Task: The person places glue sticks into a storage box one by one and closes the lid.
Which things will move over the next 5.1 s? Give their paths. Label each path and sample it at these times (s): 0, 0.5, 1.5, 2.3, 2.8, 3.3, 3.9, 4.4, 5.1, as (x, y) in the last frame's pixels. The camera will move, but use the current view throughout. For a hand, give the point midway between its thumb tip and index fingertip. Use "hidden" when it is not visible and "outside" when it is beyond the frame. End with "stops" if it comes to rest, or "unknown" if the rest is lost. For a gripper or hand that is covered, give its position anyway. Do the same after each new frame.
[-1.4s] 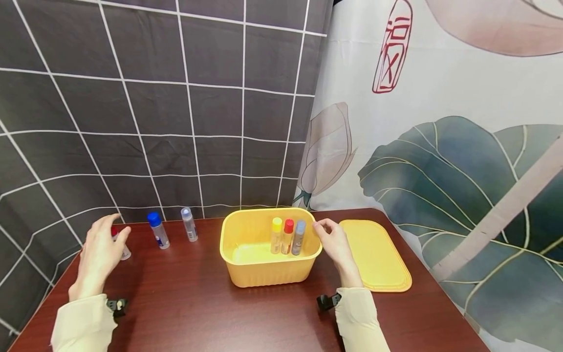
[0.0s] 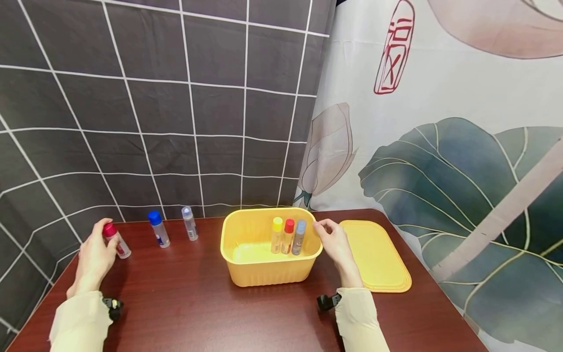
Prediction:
glue stick with crimson cap and red label: (117, 241) (117, 242) (145, 203) (225, 205) (256, 218) (264, 225) (264, 230) (265, 233) (265, 234)
left hand: (112, 229) (111, 230) (143, 191) (234, 194) (265, 208) (273, 220) (272, 224) (273, 229) (274, 231)

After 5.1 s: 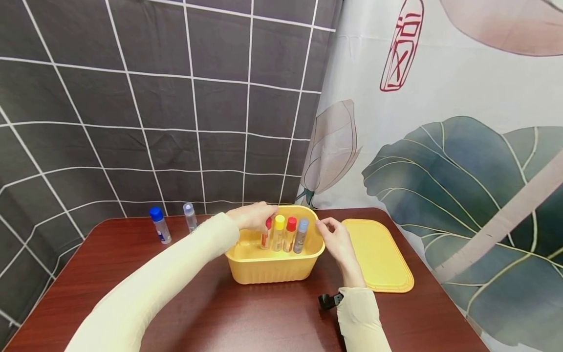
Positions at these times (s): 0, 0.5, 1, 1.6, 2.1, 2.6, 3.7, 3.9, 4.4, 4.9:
glue stick with dark blue cap: (161, 225) (161, 225) (161, 225) (161, 225) (161, 225) (161, 225) (157, 228) (156, 229) (153, 229) (150, 231)
left hand: (276, 229) (278, 226) (277, 229) (257, 202) (214, 198) (182, 202) (163, 215) stops

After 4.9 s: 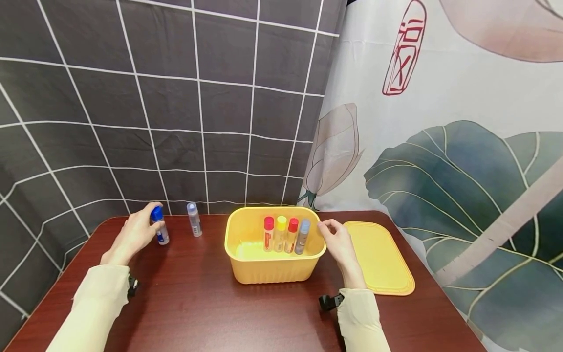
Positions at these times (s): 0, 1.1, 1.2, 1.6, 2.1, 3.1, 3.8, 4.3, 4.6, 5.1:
glue stick with dark blue cap: (160, 226) (201, 203) (206, 202) (230, 204) (251, 212) (259, 230) stops
left hand: (164, 214) (207, 193) (213, 192) (239, 193) (260, 205) (269, 225) stops

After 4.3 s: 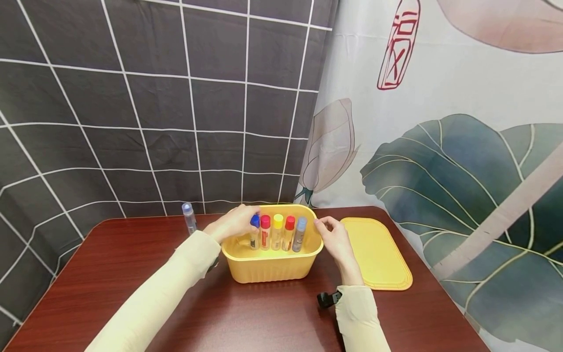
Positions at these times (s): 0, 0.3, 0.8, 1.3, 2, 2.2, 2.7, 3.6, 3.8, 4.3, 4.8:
left hand: (263, 227) (265, 227) (266, 226) (266, 222) (244, 197) (232, 195) (209, 197) (192, 206) (191, 207) stops

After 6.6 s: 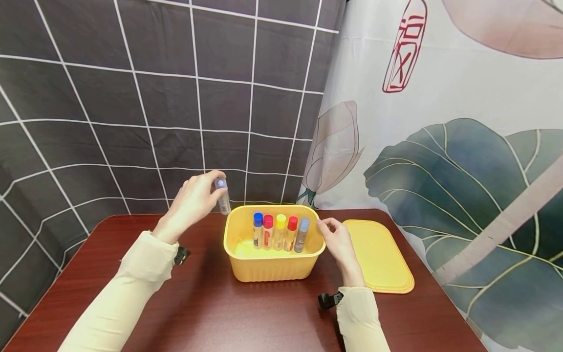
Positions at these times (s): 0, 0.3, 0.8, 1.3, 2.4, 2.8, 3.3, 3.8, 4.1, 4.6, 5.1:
clear glue stick with translucent lavender cap: (223, 197) (227, 196) (236, 201) (243, 217) (248, 231) stops
left hand: (227, 184) (232, 184) (242, 191) (249, 207) (252, 222) (253, 222) (254, 221) (253, 214) (246, 212) (235, 216) (233, 222)

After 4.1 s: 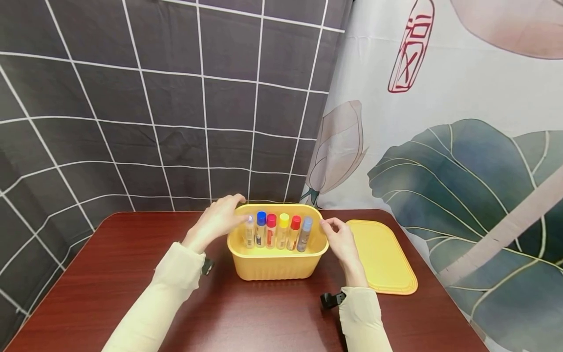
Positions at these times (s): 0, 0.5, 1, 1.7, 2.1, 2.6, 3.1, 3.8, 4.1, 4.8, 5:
left hand: (250, 210) (239, 215) (236, 221) stops
right hand: (324, 224) (325, 224) (325, 224) (325, 224) (325, 224) (326, 223) (345, 225) (379, 241) (387, 244) (400, 254) (397, 258)

